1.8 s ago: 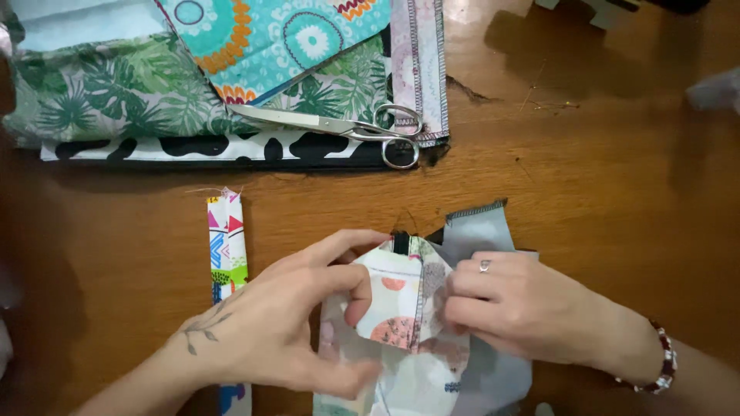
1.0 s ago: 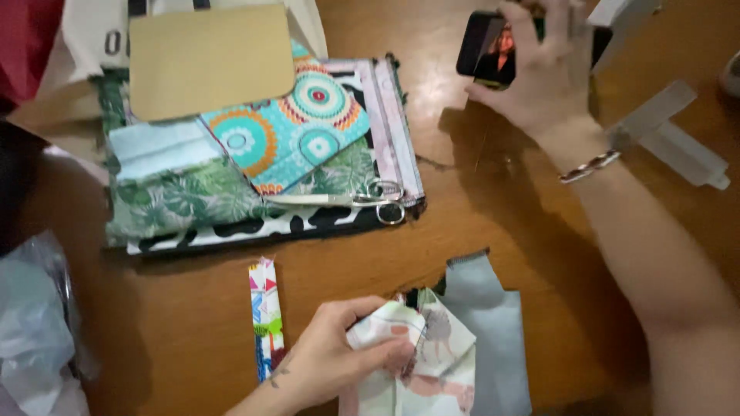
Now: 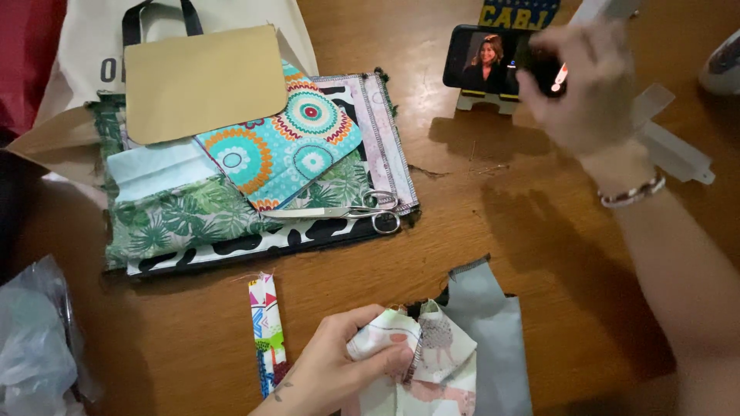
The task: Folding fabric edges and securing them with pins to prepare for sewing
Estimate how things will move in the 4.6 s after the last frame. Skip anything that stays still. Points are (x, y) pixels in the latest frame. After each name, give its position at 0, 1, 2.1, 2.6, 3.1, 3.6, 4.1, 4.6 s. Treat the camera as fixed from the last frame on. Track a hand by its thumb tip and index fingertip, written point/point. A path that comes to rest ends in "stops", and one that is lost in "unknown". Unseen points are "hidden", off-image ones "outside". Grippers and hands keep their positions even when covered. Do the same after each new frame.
white printed fabric pouch with gray lining: (439, 356) (438, 357) (417, 320) (412, 319) (407, 319) (416, 336) (420, 347) (417, 359)
left hand: (411, 350)/(397, 351) (405, 340)/(401, 315) (359, 325)/(359, 291) unknown
right hand: (526, 68)/(540, 42) (512, 115)/(514, 114) (505, 123)/(508, 89) (514, 123)/(508, 98) (489, 153)/(469, 131) (489, 153)/(470, 135) (440, 148)/(418, 127) (413, 89)/(404, 90)

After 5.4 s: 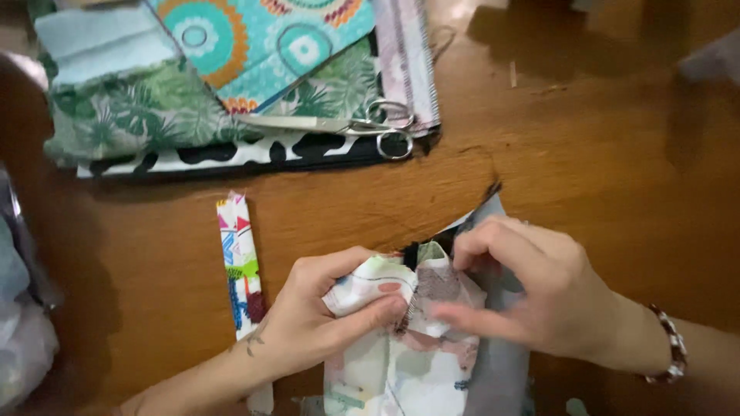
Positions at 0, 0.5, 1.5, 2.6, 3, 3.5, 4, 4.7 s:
white printed fabric pouch with gray lining: (422, 335) (419, 295) (408, 301) (437, 351) stops
colorful patterned fabric strap: (243, 289) (243, 289) (243, 289) (285, 197) (434, 198) (456, 275) (457, 334) (448, 260)
left hand: (402, 303)/(391, 292) (395, 310)/(383, 276) (365, 279)/(362, 244) (251, 199)/(270, 175) (416, 186)/(432, 186) (460, 323)/(413, 322) (446, 387)/(385, 345) (488, 334)/(485, 244)
right hand: (435, 314)/(464, 271) (442, 318)/(428, 253) (452, 280)/(477, 290) (457, 282)/(466, 236) (552, 218)/(524, 201) (491, 275)/(502, 273) (479, 334)/(489, 293) (478, 265)/(495, 243)

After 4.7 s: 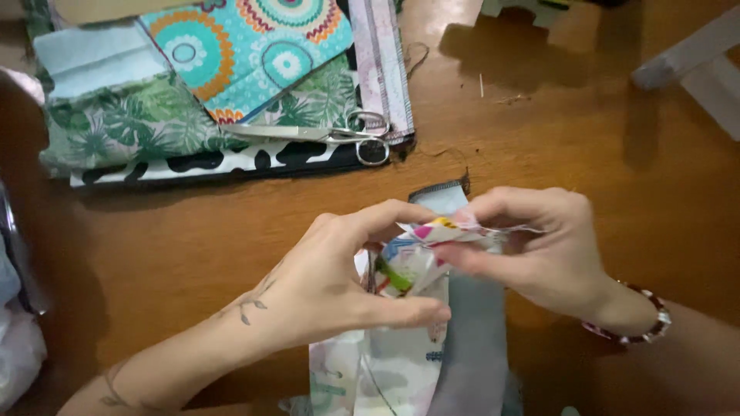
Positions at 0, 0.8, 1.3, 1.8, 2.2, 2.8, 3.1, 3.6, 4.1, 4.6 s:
white printed fabric pouch with gray lining: (410, 341) (410, 341) (410, 341) (410, 341) (410, 341) (410, 341) (396, 314) (397, 323) (392, 327) (387, 332)
colorful patterned fabric strap: (419, 254) (409, 241) (405, 226) (409, 258) (401, 287) (466, 184) (460, 177) (424, 207) (392, 217) (360, 221)
left hand: (445, 315)/(445, 234) (424, 265)/(426, 258) (424, 255)/(425, 245) (439, 270)/(409, 286) (433, 301)/(383, 311) (369, 256)/(380, 236) (372, 239)/(370, 224) (366, 291)/(379, 279) (375, 264)/(381, 258) (369, 255)/(350, 222)
right hand: (442, 256)/(457, 235) outside (497, 206)/(474, 129) (438, 242)/(431, 220) (422, 300)/(406, 262) (498, 150)/(513, 135) (496, 145)/(501, 130) (456, 179)/(460, 163) (418, 206)/(417, 183) (385, 214)/(374, 205)

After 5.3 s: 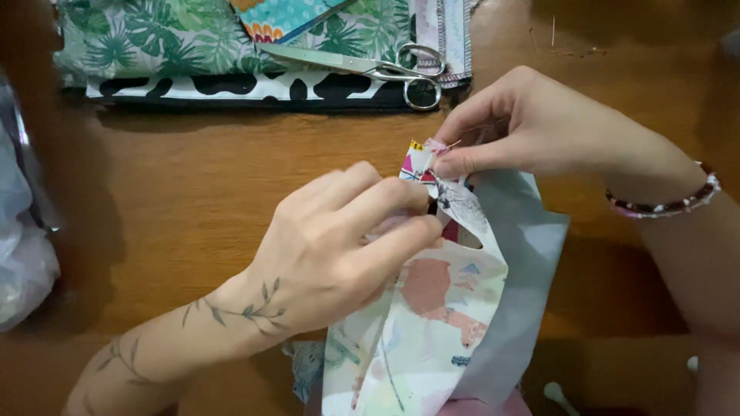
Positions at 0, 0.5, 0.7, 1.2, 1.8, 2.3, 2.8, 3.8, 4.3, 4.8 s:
white printed fabric pouch with gray lining: (445, 298) (444, 302) (449, 292) (435, 313) (445, 316) (455, 301) (453, 303) (447, 298) (459, 300) (456, 281)
colorful patterned fabric strap: (425, 168) (419, 188) (419, 183) (444, 247) (443, 251) (421, 257) (415, 269) (428, 256) (437, 261) (430, 251)
left hand: (434, 220)/(426, 227) (437, 286)/(413, 270) (424, 230)/(373, 202) (452, 308)/(424, 261) (466, 296)/(440, 231) (426, 280)/(408, 238) (416, 284)/(415, 255) (432, 277)/(427, 245) (455, 273)/(455, 262) (461, 255)/(456, 259)
right hand: (437, 173)/(427, 167) (427, 200)/(427, 200) (435, 189)/(430, 189) (465, 266)/(454, 254) (450, 264)/(456, 258) (487, 273)/(483, 266) (472, 275)/(483, 263) (468, 272)/(470, 253) (471, 288)/(503, 280) (478, 273)/(480, 259)

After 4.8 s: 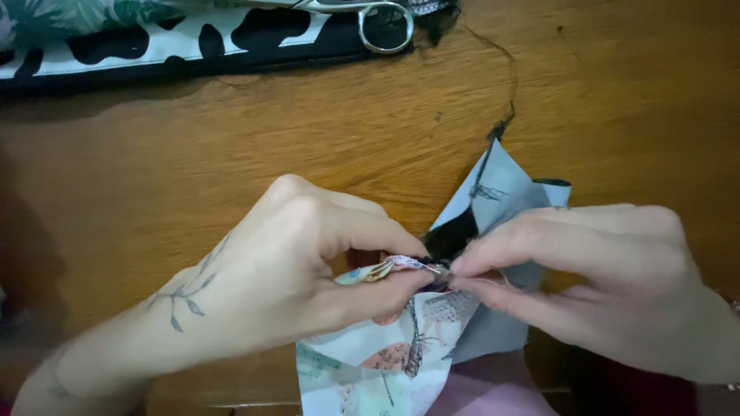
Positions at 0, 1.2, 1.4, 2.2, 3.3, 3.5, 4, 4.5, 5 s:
white printed fabric pouch with gray lining: (428, 312) (422, 314) (424, 311) (425, 310) (431, 312) (421, 314) (417, 304) (411, 298) (414, 297)
colorful patterned fabric strap: (395, 268) (406, 271) (407, 264) (401, 251) (442, 267) (450, 270) (416, 243) (408, 230) (415, 230)
left hand: (432, 285)/(428, 283) (424, 291)/(424, 262) (432, 290)/(422, 269) (440, 265)/(434, 261) (429, 249)/(421, 276) (391, 252)/(419, 262) (450, 265)/(458, 222) (442, 261)/(447, 238) (439, 256)/(449, 237)
right hand: (461, 290)/(464, 273) (457, 274)/(455, 253) (456, 266)/(461, 253) (463, 275)/(491, 269) (461, 291)/(542, 301) (457, 289)/(550, 305) (463, 268)/(561, 280) (458, 257)/(562, 273) (463, 263)/(514, 272)

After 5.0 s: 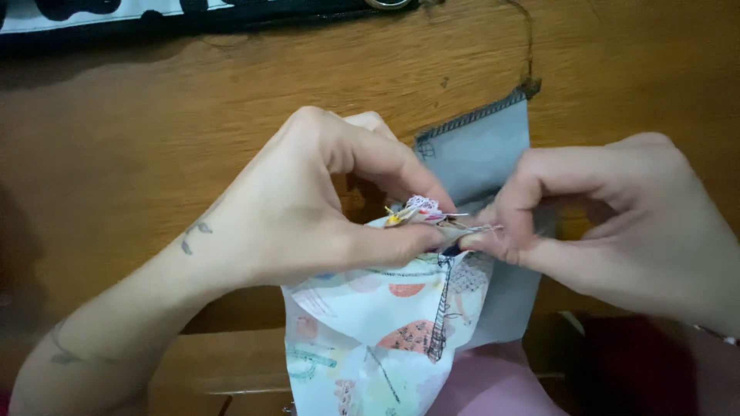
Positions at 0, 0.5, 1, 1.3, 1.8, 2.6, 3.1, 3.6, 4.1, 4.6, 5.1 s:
white printed fabric pouch with gray lining: (416, 283) (416, 286) (419, 287) (420, 280) (421, 282) (412, 285) (417, 282) (422, 307) (409, 309) (389, 317) (408, 300)
colorful patterned fabric strap: (416, 211) (421, 222) (416, 217) (411, 202) (410, 203) (403, 215) (396, 212) (410, 225) (399, 226) (394, 233) (411, 238)
dark-headed sewing pin: hidden hidden hidden hidden hidden hidden hidden hidden hidden (451, 251) (474, 272)
left hand: (443, 238)/(454, 218) (442, 239)/(443, 223) (435, 240)/(441, 222) (405, 230)/(450, 204) (422, 226)/(465, 206) (440, 236)/(467, 211) (426, 239)/(454, 210) (453, 242)/(412, 218) (438, 246)/(403, 185) (428, 253)/(396, 194) (442, 261)/(408, 211)
right hand: (467, 247)/(522, 255) (456, 253)/(468, 220) (454, 238)/(504, 228) (456, 238)/(531, 242) (454, 233)/(479, 205) (451, 248)/(457, 223) (547, 140)/(574, 102) (578, 7)/(599, 8) (555, 254)/(576, 242) (487, 257)/(496, 262) (476, 259)/(507, 283)

